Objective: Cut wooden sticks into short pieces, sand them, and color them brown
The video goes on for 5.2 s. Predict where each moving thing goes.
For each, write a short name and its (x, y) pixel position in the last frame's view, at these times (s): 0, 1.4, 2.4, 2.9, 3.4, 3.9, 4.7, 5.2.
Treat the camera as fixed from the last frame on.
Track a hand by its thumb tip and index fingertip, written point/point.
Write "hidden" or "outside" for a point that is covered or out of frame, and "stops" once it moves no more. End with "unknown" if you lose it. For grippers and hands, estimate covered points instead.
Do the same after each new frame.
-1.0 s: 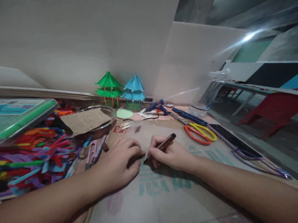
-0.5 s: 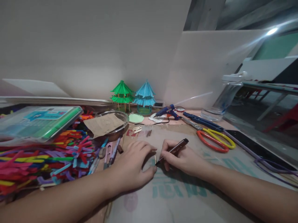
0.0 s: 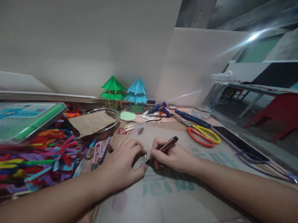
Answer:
brown marker pen: (163, 149) (173, 124) (181, 142) (171, 123) (165, 113) stops
brown marker cap: (110, 149) (109, 149) (146, 154) hidden hidden hidden hidden hidden
short wooden stick piece: (145, 159) (145, 161) (145, 161) (145, 161) (144, 143) (142, 128) hidden hidden
left hand: (143, 164)/(145, 158) (104, 152)/(112, 152) (148, 156)/(155, 159) (139, 128)/(137, 123) (142, 132)/(140, 127) (139, 125)/(138, 124) (135, 126)/(133, 122) (135, 126)/(133, 120)
right hand: (149, 154)/(154, 156) (166, 120)/(161, 126) (160, 144)/(160, 150) (155, 136)/(152, 135) (145, 162)/(140, 164) (139, 125)/(139, 121) (147, 121)/(147, 120) (136, 120)/(142, 125)

